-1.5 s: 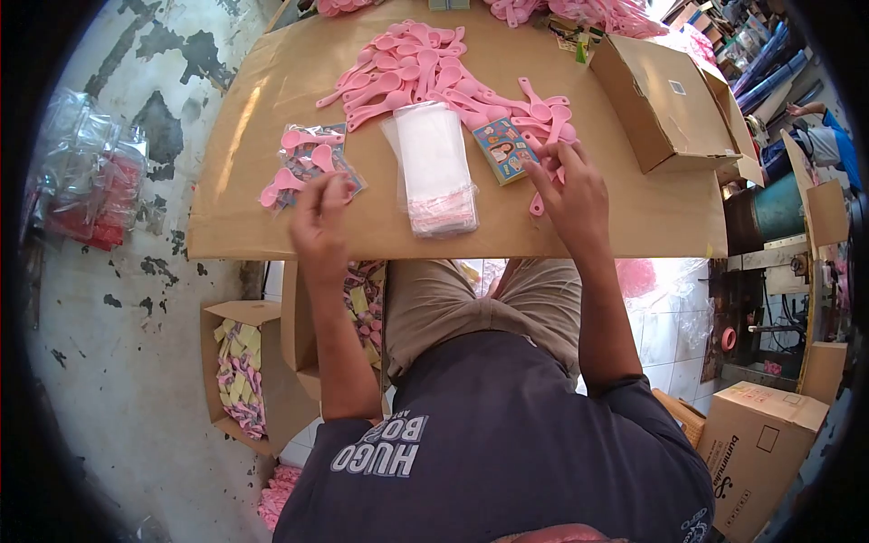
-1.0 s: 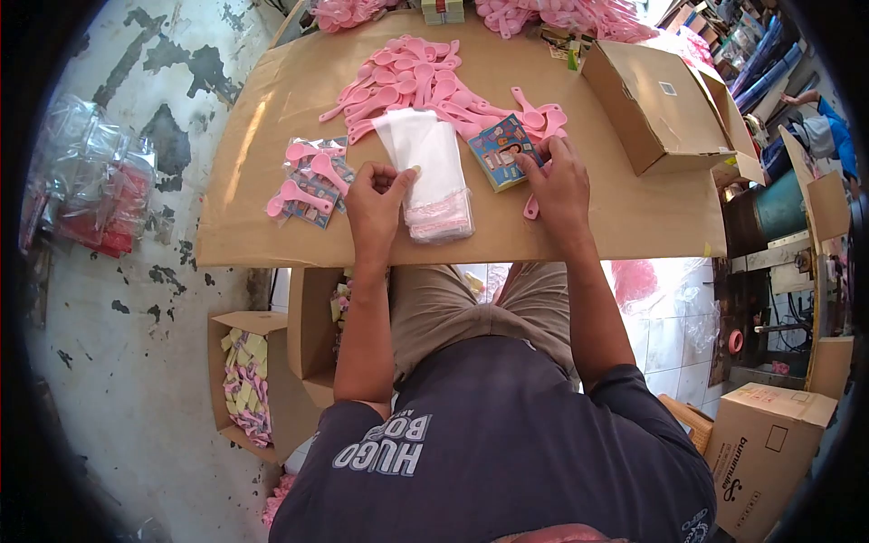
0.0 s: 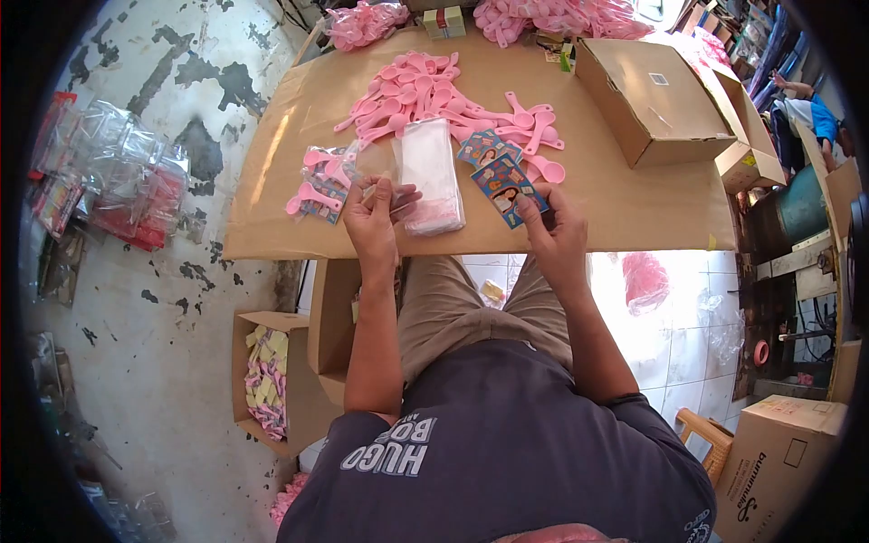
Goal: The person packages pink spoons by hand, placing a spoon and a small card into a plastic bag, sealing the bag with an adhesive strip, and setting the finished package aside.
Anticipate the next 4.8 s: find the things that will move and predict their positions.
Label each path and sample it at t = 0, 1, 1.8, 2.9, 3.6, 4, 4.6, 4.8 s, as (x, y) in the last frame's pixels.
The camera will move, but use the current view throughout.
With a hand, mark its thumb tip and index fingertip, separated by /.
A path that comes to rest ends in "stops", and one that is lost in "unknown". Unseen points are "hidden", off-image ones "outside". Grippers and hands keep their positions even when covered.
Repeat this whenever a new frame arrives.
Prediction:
blue picture card: (509, 189) (456, 185) (477, 174) (370, 192) (361, 196) (372, 182) (397, 182) (404, 181)
clear plastic bag: (380, 193) (411, 159) (482, 170) (378, 188) (366, 188) (384, 175) (406, 175) (412, 182)
pink plastic spoon: (539, 129) (539, 129) (539, 129) (539, 129) (544, 111) (476, 215) (445, 207) (439, 206)
left hand: (386, 175)/(384, 174) (424, 159)/(427, 149) (497, 184)/(492, 152) (347, 163)/(360, 149) (328, 179)/(346, 158) (331, 169)/(352, 145) (361, 163)/(388, 142) (380, 158)/(404, 141)
right hand: (522, 197)/(524, 197) (470, 188)/(470, 192) (499, 181)/(497, 181) (521, 180)/(532, 182) (552, 131)/(560, 135) (506, 229)/(504, 224) (493, 219)/(485, 209) (486, 220)/(479, 209)

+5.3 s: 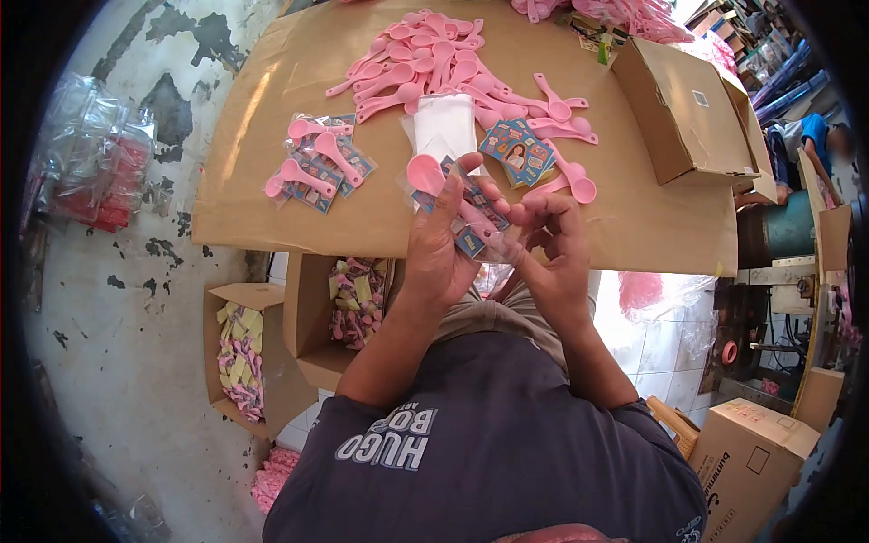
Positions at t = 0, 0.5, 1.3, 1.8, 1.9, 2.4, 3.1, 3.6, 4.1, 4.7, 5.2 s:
blue picture card: (462, 210) (487, 209) (522, 244) (513, 252) (516, 254) (529, 257) (518, 254) (507, 230) (527, 241) (530, 264) (511, 242)
clear plastic bag: (464, 214) (492, 219) (521, 236) (515, 242) (518, 241) (535, 244) (522, 247) (507, 230) (525, 239) (529, 261) (511, 240)
pink plastic spoon: (451, 197) (470, 194) (520, 211) (525, 221) (526, 222) (530, 231) (527, 232) hidden hidden hidden hidden
left hand: (445, 176)/(476, 154) (451, 151)/(504, 149) (520, 217)/(522, 184) (521, 237)/(516, 172) (522, 241)/(519, 175) (530, 236)/(526, 173) (524, 239)/(521, 189) (497, 206)/(503, 192) (506, 215)/(511, 198) (490, 232)/(498, 224) (498, 238)/(501, 198)
right hand: (499, 238)/(521, 198) (540, 224)/(528, 194) (541, 227)/(566, 175) (543, 187)/(546, 165) (546, 185)/(548, 168) (633, 177)/(640, 155) (618, 165)/(629, 152) (553, 217)/(537, 204) (548, 219)/(542, 207) (565, 229)/(552, 233) (536, 226)/(552, 192)

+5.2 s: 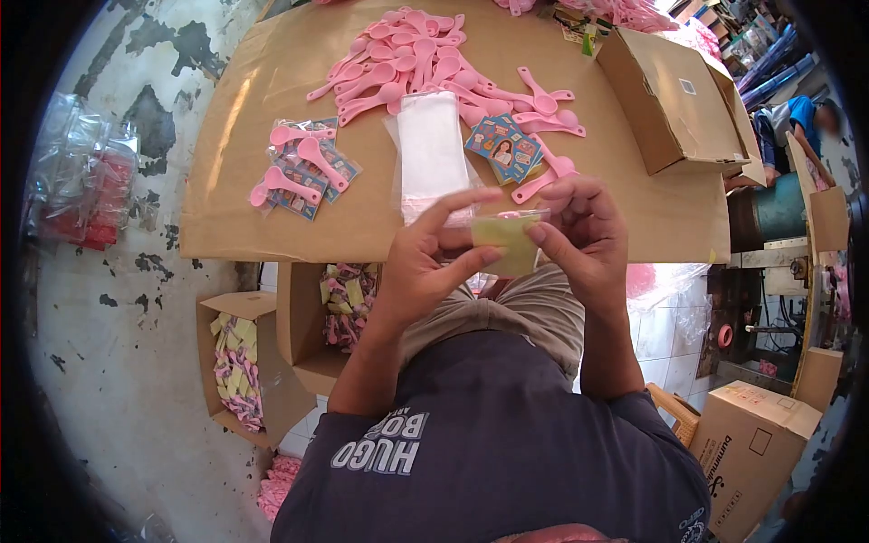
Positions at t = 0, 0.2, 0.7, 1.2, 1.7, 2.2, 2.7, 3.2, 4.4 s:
blue picture card: (504, 246) (496, 232) (308, 190) stops
clear plastic bag: (504, 243) (496, 232) (308, 188) stops
blue picture card: (504, 148) (504, 148) (504, 148) (504, 148) (504, 148) (502, 143) (536, 134) (451, 178) (488, 195)
clear plastic bag: hidden hidden hidden (429, 159) (428, 156) (409, 153) (412, 164) (344, 165) (474, 197)
left hand: (488, 239)/(490, 198) (476, 239)/(480, 200) (277, 212)/(270, 172) (298, 205)/(290, 174) (417, 155)/(395, 168) (388, 153)/(382, 159) (388, 150)/(381, 149) (351, 150)/(349, 144) (485, 186)/(485, 173)
right hand: (527, 224)/(542, 189) (515, 229)/(532, 185) (584, 198)/(587, 187) (733, 317)/(747, 306) (706, 257)/(700, 262) (515, 148)/(538, 125) (539, 149)/(545, 152) (476, 192)/(480, 178) (518, 209)/(516, 214)

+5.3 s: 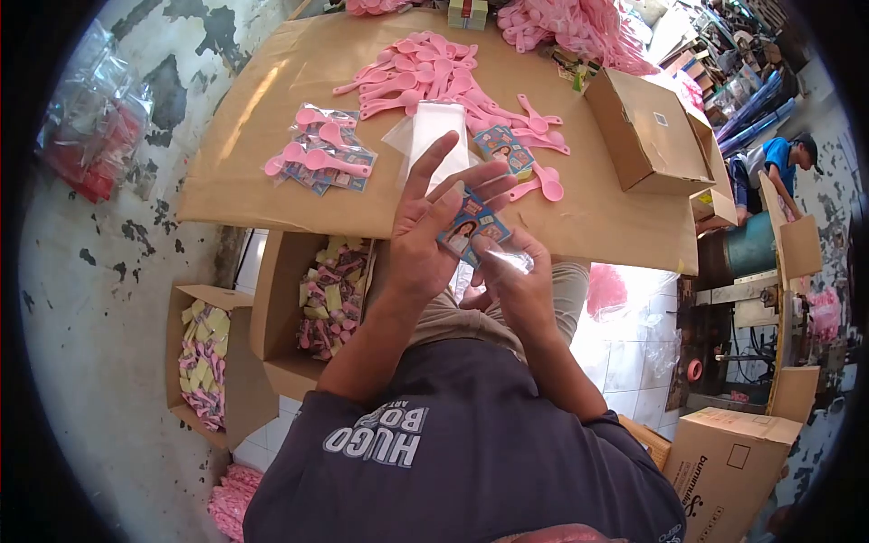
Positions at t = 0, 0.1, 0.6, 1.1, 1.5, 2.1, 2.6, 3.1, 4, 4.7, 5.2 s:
blue picture card: (470, 225) (468, 229) (430, 176) (397, 178) (374, 165) (405, 160) (472, 177) (474, 196) (520, 235) (510, 239) (515, 245)
clear plastic bag: (482, 238) (482, 244) (446, 188) (417, 185) (396, 168) (433, 166) (492, 193) (489, 201) (524, 219) (520, 222) (532, 228)
pink plastic spoon: (546, 182) (546, 182) (546, 182) (539, 156) (592, 164) (511, 214) (481, 198) (472, 189) (523, 208) (523, 229) (525, 234)
left hand: (458, 188)/(454, 131) (464, 195)/(466, 142) (435, 152)/(443, 130) (397, 150)/(407, 134) (367, 136)/(379, 122) (389, 133)/(402, 110) (457, 144)/(480, 129) (470, 160)/(490, 151) (531, 197)/(535, 182) (532, 226)/(531, 176) (529, 232)/(523, 185)
right hand: (485, 237)/(477, 235) (484, 242)/(480, 237) (511, 229)/(524, 225) (540, 152)/(546, 138) (599, 152)/(597, 137) (566, 210)/(562, 198) (533, 219)/(534, 209) (524, 230)/(534, 215) (536, 223)/(551, 180) (542, 190)/(548, 173) (633, 183)/(637, 179)

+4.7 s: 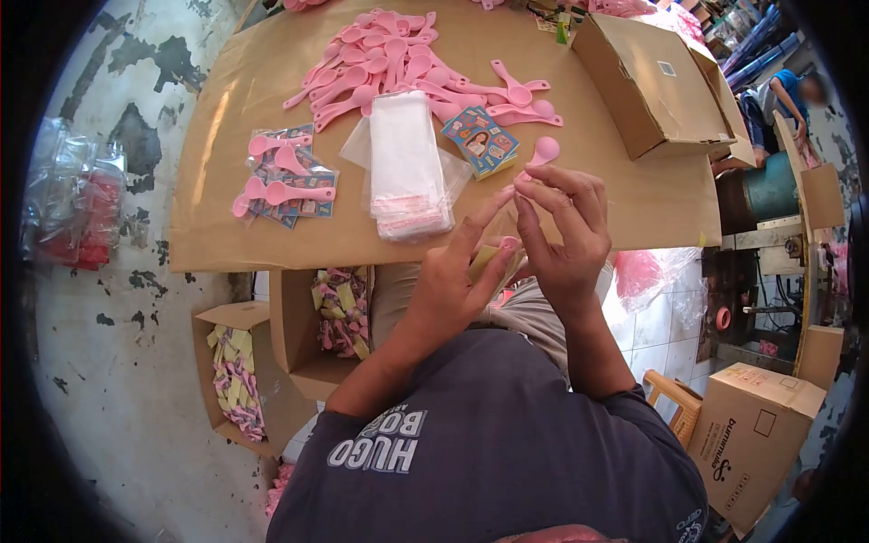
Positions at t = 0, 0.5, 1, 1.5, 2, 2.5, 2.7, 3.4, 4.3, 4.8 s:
blue picture card: (489, 265) (499, 265) (495, 252) (486, 258) (502, 269) (501, 257) (500, 254) (391, 219) hidden hidden
clear plastic bag: (497, 247) (516, 245) (499, 247) (486, 250) (502, 264) (501, 251) (500, 246) (383, 216) hidden hidden
pink plastic spoon: (508, 243) (515, 245) (502, 225) (490, 224) (505, 237) (498, 224) (499, 232) (359, 207) hidden hidden
pile of packaged spoons: (287, 174) (287, 174) (287, 174) (287, 174) (287, 174) (287, 174) (287, 174) (287, 174) (285, 178) (247, 267)
left hand: (514, 248)/(505, 186) (512, 251)/(499, 192) (501, 229)/(503, 213) (467, 226)/(473, 206) (466, 239)/(476, 234) (483, 230)/(463, 192) (492, 249)/(477, 188) (369, 229)/(357, 200) (314, 161)/(286, 131) (261, 250)/(248, 227)
right hand: (523, 199)/(526, 180) (640, 174)/(645, 168) (542, 233)/(532, 224) (521, 219)/(513, 207) (544, 244)/(530, 237) (533, 238)/(543, 231) (520, 249)/(531, 239) (678, 248)/(670, 245) (627, 171)/(622, 162) (606, 179)/(602, 175)

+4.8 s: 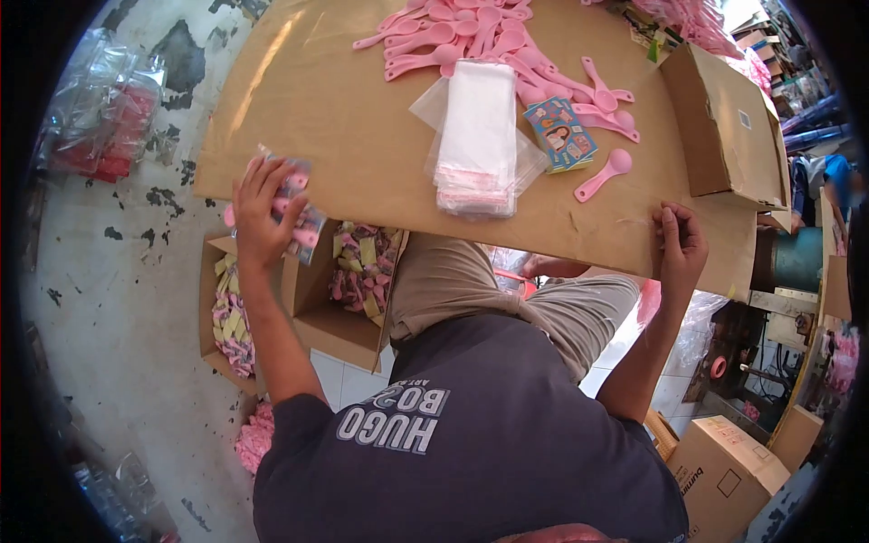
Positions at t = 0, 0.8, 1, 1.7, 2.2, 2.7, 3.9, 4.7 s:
clear plastic bag: (472, 136) (472, 136) (475, 132) (387, 94) (369, 112) (459, 129) stops
left hand: (301, 191)/(291, 164) (394, 136)/(384, 147) (462, 119)/(431, 139) (377, 96)/(374, 84) (351, 99)/(362, 96) (459, 96)/(450, 100) (435, 91)/(441, 90) (454, 113)/(442, 114)
right hand: (669, 209)/(665, 204) (651, 195)/(651, 189) (616, 183)/(626, 192) (602, 186)/(620, 178) (604, 185)/(617, 180) (612, 189)/(625, 184) (611, 198)/(622, 199) (609, 186)/(616, 188)

